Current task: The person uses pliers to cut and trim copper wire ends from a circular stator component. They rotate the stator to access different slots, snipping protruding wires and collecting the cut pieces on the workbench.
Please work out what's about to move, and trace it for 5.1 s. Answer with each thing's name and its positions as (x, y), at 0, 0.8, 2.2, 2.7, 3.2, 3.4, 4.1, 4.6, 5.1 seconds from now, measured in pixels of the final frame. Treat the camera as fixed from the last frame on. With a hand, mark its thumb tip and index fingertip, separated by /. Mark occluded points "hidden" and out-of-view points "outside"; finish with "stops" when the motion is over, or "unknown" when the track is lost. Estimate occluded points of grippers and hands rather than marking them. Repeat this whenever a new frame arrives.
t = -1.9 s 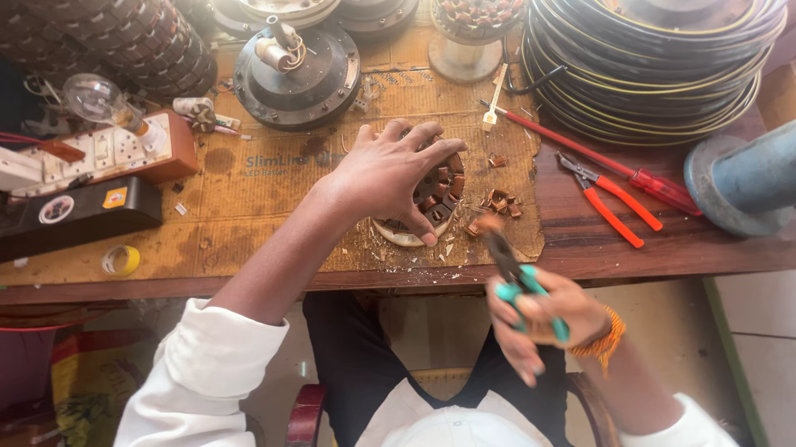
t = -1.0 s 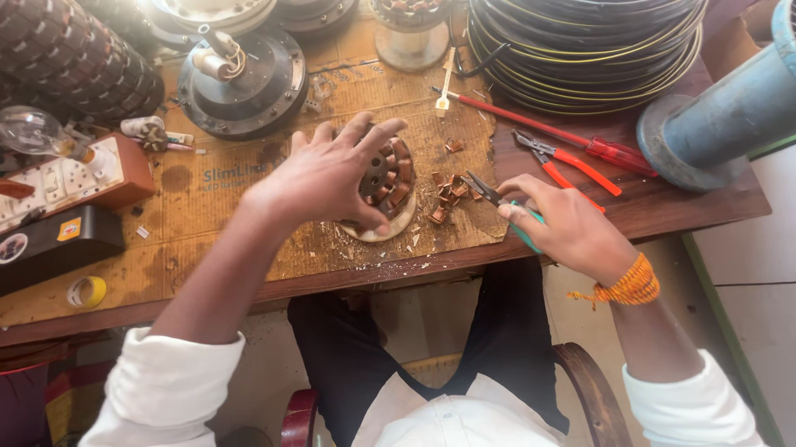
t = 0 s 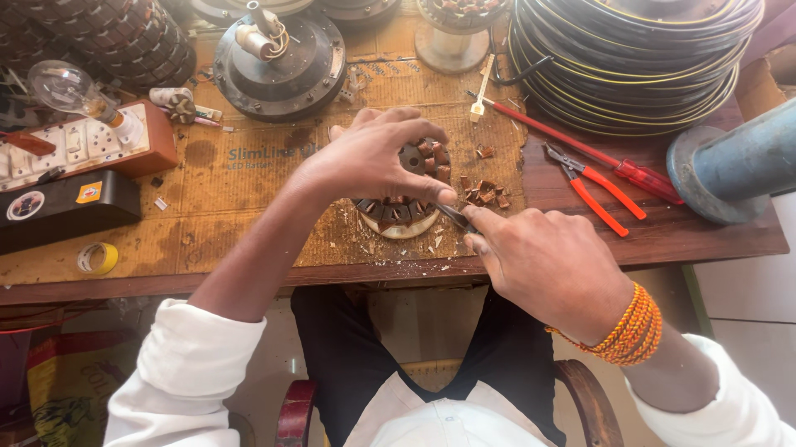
teal-handled pliers: (465, 222) (490, 254) (489, 232) (491, 227) (491, 244) (498, 251) (558, 210) (497, 220) (495, 205)
circular stator with copper coils: (405, 175) (407, 178) (410, 176) (409, 176) (414, 172) (413, 177) (426, 168) (407, 176) (413, 169)
left hand: (449, 210)/(442, 139) (417, 242)/(435, 127) (470, 168)/(445, 118) (443, 209)/(436, 110) (425, 242)/(437, 123) (420, 243)/(441, 127) (421, 239)/(459, 132) (473, 146)/(443, 130) (465, 197)/(444, 100)
right hand: (479, 250)/(471, 212) (520, 264)/(485, 281) (504, 240)/(489, 209) (491, 243)/(490, 210) (483, 261)/(490, 273) (508, 265)/(502, 286) (556, 204)/(564, 180) (497, 220)/(488, 183) (497, 226)/(480, 184)

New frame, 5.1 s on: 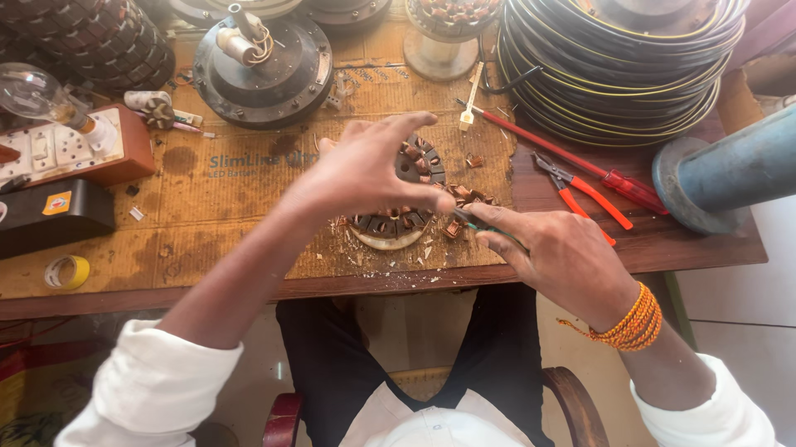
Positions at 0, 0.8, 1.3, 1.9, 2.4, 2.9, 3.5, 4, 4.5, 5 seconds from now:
teal-handled pliers: (483, 225) (496, 241) (544, 218) (538, 216) (541, 220) (550, 234) stops
circular stator with copper coils: (398, 184) (402, 182) (404, 183) (404, 176) (389, 180) (380, 184) (379, 185) (380, 179) (387, 159) (450, 67)
left hand: (451, 214)/(430, 113) (421, 245)/(425, 128) (426, 240)/(424, 132) (429, 247)/(429, 124) (402, 189)/(362, 62) (345, 256)/(305, 138) (360, 253)/(308, 127) (355, 237)/(299, 112) (360, 217)/(312, 81) (446, 19)/(395, 30)
right hand: (483, 245)/(466, 200) (503, 241)/(476, 260) (538, 228)/(533, 203) (566, 244)/(528, 183) (530, 219)/(530, 198) (418, 264)/(434, 151) (408, 259)/(416, 146) (404, 242)/(403, 156) (404, 226)/(410, 153) (514, 83)/(453, 81)

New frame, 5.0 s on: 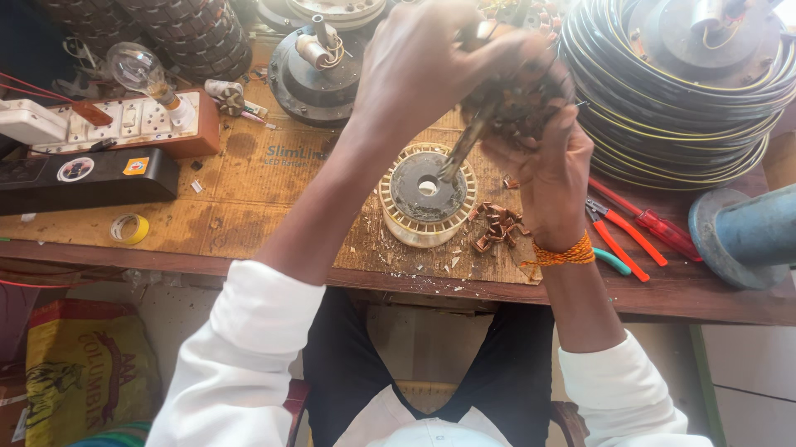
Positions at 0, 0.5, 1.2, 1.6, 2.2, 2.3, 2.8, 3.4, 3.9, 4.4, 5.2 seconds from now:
teal-handled pliers: (606, 258) (606, 258) (606, 258) (606, 258) (606, 258) (606, 258) (606, 258) (606, 258) (585, 241) (605, 255) (486, 228)
circular stator with copper coils: (512, 87) (451, 160) (450, 175) (449, 175) (434, 177) (434, 177) (427, 174) (430, 172) (431, 180) (439, 180) (451, 178)
left hand: (516, 46)/(468, 52) (452, 89)/(407, 131) (435, 116)/(414, 158) (423, 122)/(403, 168) (402, 113)/(381, 152) (392, 101)/(394, 134) (404, 126)/(392, 110) (398, 134)/(381, 106) (392, 149)/(371, 116) (398, 151)/(383, 126) (463, 122)/(456, 119)
right hand: (570, 105)/(513, 100) (537, 131)/(470, 154) (496, 145)/(478, 134) (496, 141)/(474, 139) (479, 139)/(481, 179) (519, 132)/(492, 151) (587, 225)/(582, 207) (513, 204)/(515, 187) (578, 270)/(591, 223) (596, 267)/(600, 230) (544, 258)/(516, 189)

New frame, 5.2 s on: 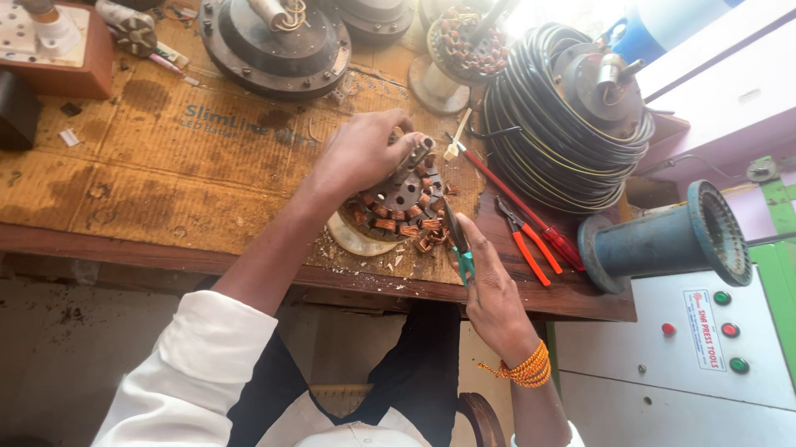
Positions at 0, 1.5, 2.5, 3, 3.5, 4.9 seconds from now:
teal-handled pliers: (463, 255) (464, 293) (485, 265) (501, 271) (475, 295) (472, 278)
left hand: (418, 138)/(407, 132) (407, 145)/(402, 140) (405, 144)/(393, 140) (401, 155)/(402, 136) (396, 158)/(393, 140) (391, 159)/(386, 142)
right hand: (476, 277)/(465, 213) (453, 313)/(460, 251) (480, 269)/(466, 241) (488, 276)/(487, 231) (459, 310)/(465, 258) (458, 282)/(442, 242)

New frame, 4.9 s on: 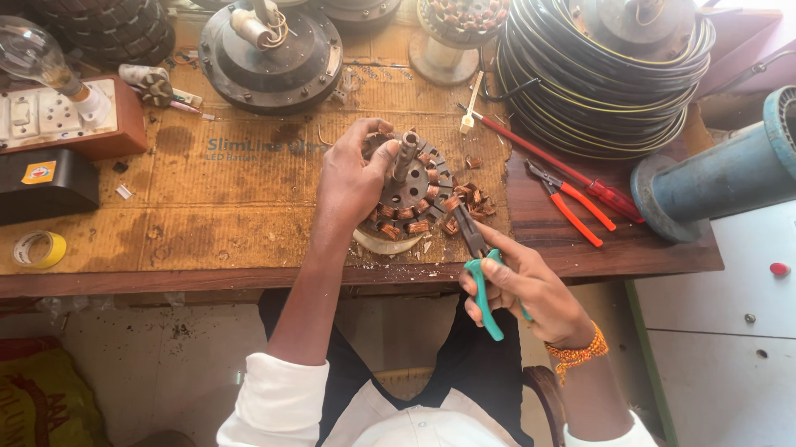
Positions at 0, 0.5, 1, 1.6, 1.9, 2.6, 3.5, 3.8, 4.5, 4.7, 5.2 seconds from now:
teal-handled pliers: (481, 258) (514, 241) (500, 280) (462, 275) (452, 261) (509, 241) (465, 286) (468, 275) (473, 238) (477, 257) (516, 233)
left hand: (393, 145)/(386, 129) (393, 143)/(387, 128) (386, 147)/(384, 128) (371, 145)/(371, 128) (369, 146)/(368, 129) (378, 148)/(374, 128) (354, 164)/(334, 135) (353, 164)/(327, 135) (352, 163)/(315, 129) (352, 163)/(319, 127) (372, 155)/(368, 127)
right hand: (482, 260)/(463, 220) (521, 252)/(509, 195) (501, 310)/(500, 231) (470, 308)/(465, 232) (467, 286)/(448, 214) (501, 244)/(504, 191) (471, 302)/(452, 235) (475, 295)/(458, 224) (479, 257)/(455, 204) (471, 256)/(459, 213) (521, 241)/(505, 186)

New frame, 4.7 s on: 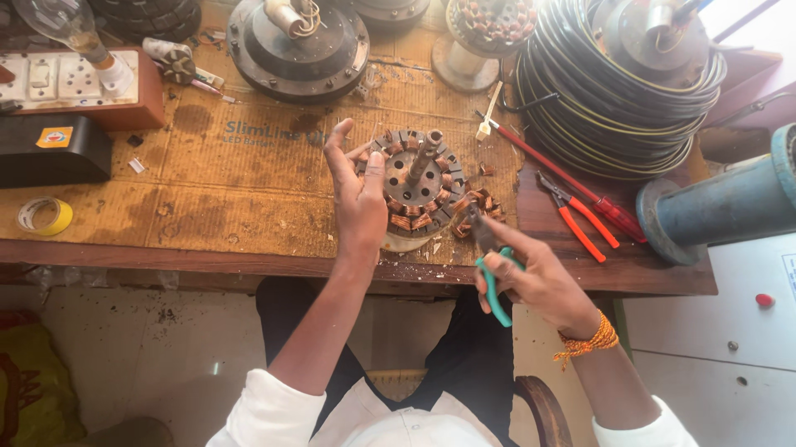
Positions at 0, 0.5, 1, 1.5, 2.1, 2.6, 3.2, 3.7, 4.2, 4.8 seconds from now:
teal-handled pliers: (493, 257) (529, 237) (509, 269) (490, 263) (450, 229) (463, 268) (518, 228) (535, 244) (480, 287) (465, 276)
circular stator with copper coils: (413, 181) (415, 180) (408, 187) (407, 187) (402, 187) (404, 188) (401, 185) (404, 188) stops
left hand: (376, 155)/(346, 116) (397, 148)/(394, 120) (372, 168)/(359, 136) (355, 156)/(377, 146) (349, 157)/(371, 146) (351, 156)/(370, 146) (354, 148)/(372, 146) (363, 138)/(383, 147) (340, 190)/(356, 177) (357, 183)/(365, 181)
right hand: (489, 255)/(477, 213) (533, 246)/(521, 191) (514, 289)/(504, 215) (496, 283)/(471, 210) (519, 284)/(449, 202) (456, 274)/(457, 218) (536, 258)/(509, 189) (538, 265)/(522, 192) (484, 311)/(479, 242) (464, 297)/(466, 229)

